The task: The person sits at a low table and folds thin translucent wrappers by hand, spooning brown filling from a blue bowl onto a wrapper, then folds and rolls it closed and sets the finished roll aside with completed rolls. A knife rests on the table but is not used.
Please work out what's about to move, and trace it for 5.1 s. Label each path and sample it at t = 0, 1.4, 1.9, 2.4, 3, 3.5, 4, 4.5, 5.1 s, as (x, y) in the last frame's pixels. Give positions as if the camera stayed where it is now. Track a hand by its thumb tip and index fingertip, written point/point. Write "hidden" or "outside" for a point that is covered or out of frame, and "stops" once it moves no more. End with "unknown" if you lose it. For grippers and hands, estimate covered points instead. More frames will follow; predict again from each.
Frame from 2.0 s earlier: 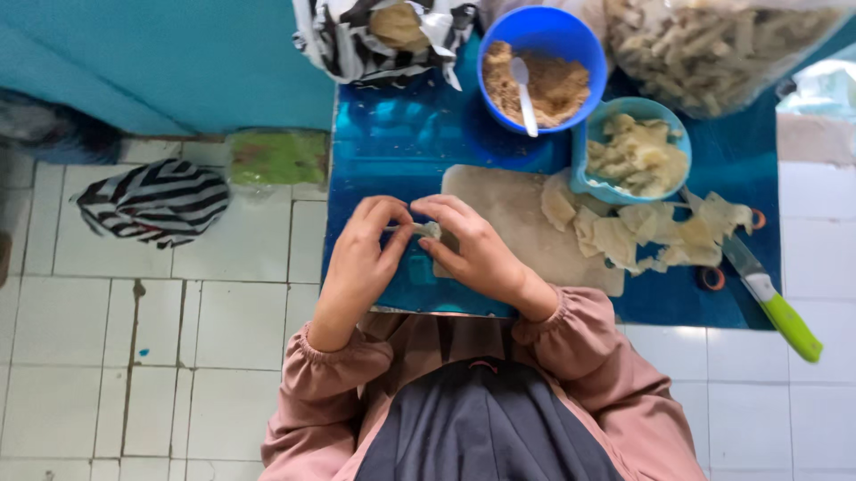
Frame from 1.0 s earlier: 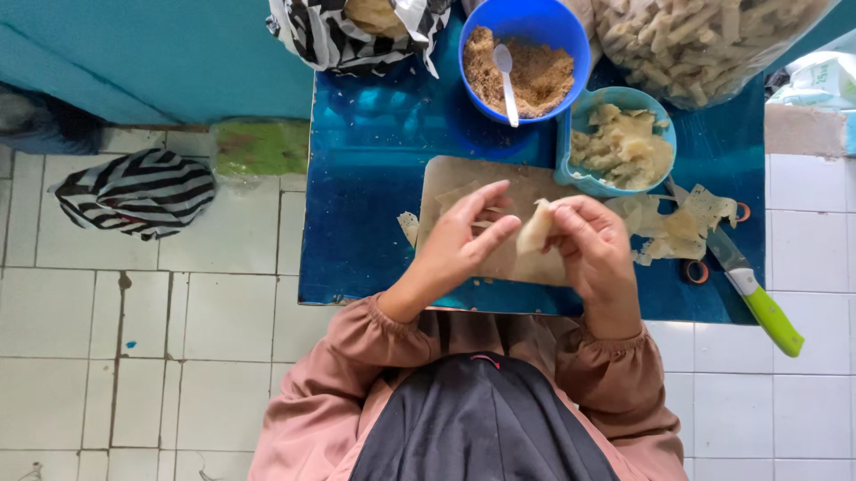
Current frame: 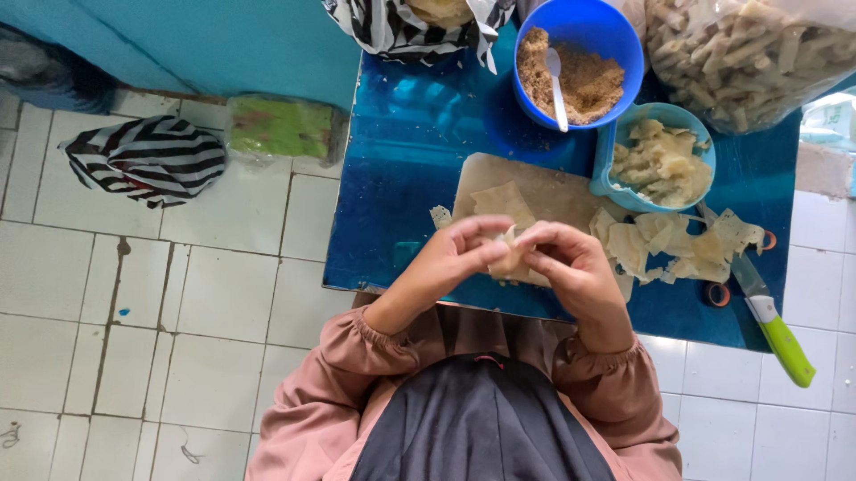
thin translucent wrapper: (508, 251) (551, 237) (518, 240) (506, 268) (506, 236) (507, 228) (506, 228) (503, 229) (500, 231)
left hand: (501, 251)/(511, 229) (503, 238)/(492, 201) (508, 265)/(514, 249) (490, 257)/(491, 241) (484, 230)/(480, 219) (488, 219)/(479, 213) stops
right hand: (528, 256)/(523, 242) (562, 240)/(556, 231) (503, 280)/(508, 250) (521, 263)/(526, 253) (603, 218)/(623, 200) (605, 193)/(612, 187) (594, 188)/(605, 182) (541, 233)/(510, 191) (542, 234)/(508, 195)

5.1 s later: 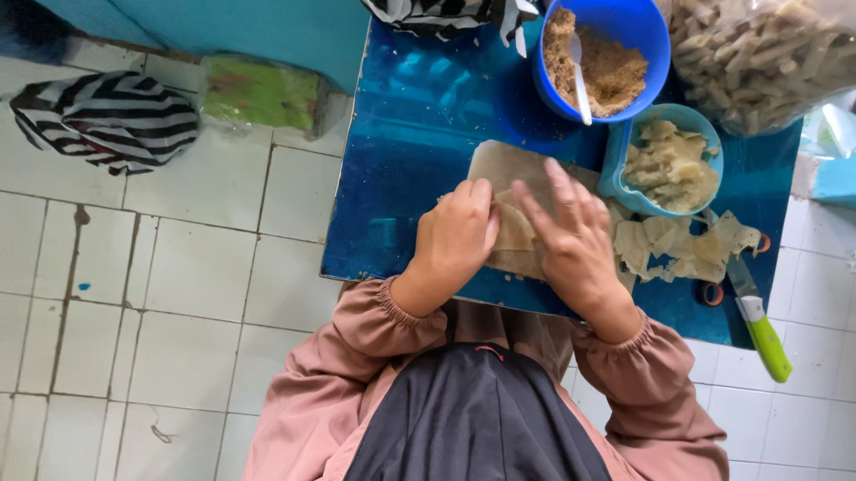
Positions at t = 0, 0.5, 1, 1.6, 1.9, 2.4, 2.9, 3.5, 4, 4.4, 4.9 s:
white plastic spoon: (579, 76) (579, 76) (579, 76) (607, 43) (618, 59) (676, 108) (559, 247) (639, 108) (582, 79) stops
left hand: (497, 210)/(484, 204) (497, 209)/(484, 205) (497, 208)/(484, 205) (499, 211)/(490, 205) (495, 209)/(486, 206) (493, 209)/(484, 203) (487, 209)/(481, 206) (501, 215)/(496, 213) (503, 231)/(515, 225) (504, 226)/(516, 218) (488, 232)/(498, 219)
right hand: (551, 228)/(521, 187) (588, 219)/(594, 186) (588, 186)/(620, 162) (621, 25)/(622, 23) (648, 35)/(627, 40) (731, 112)/(708, 105) (579, 261)/(567, 245) (636, 137)/(643, 131) (529, 230)/(541, 228) (534, 227)/(546, 212) (511, 249)/(518, 232)

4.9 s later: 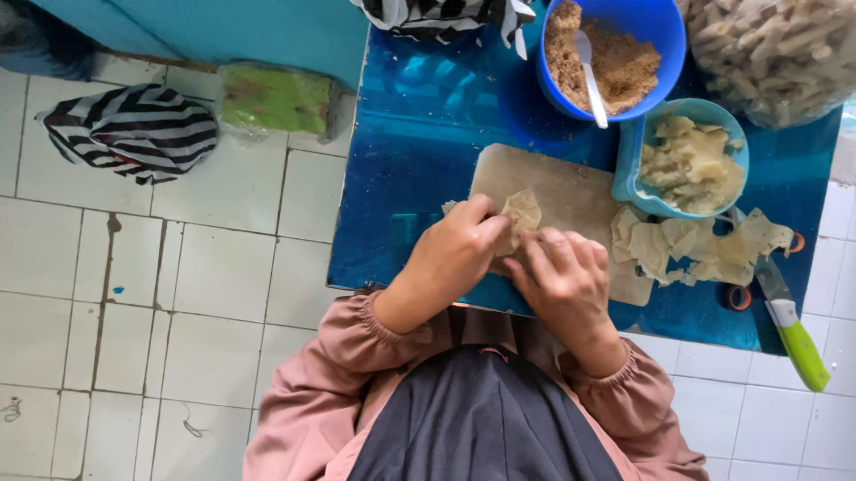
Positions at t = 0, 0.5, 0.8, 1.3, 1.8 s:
left hand: (495, 239)/(505, 225) (501, 226)/(509, 216) (501, 233)/(503, 226) (509, 216)/(505, 211) (508, 213)/(505, 210)
right hand: (519, 255)/(526, 239) (529, 235)/(534, 227) (520, 238)/(524, 227) (524, 230)/(524, 221) (526, 225)/(530, 216)

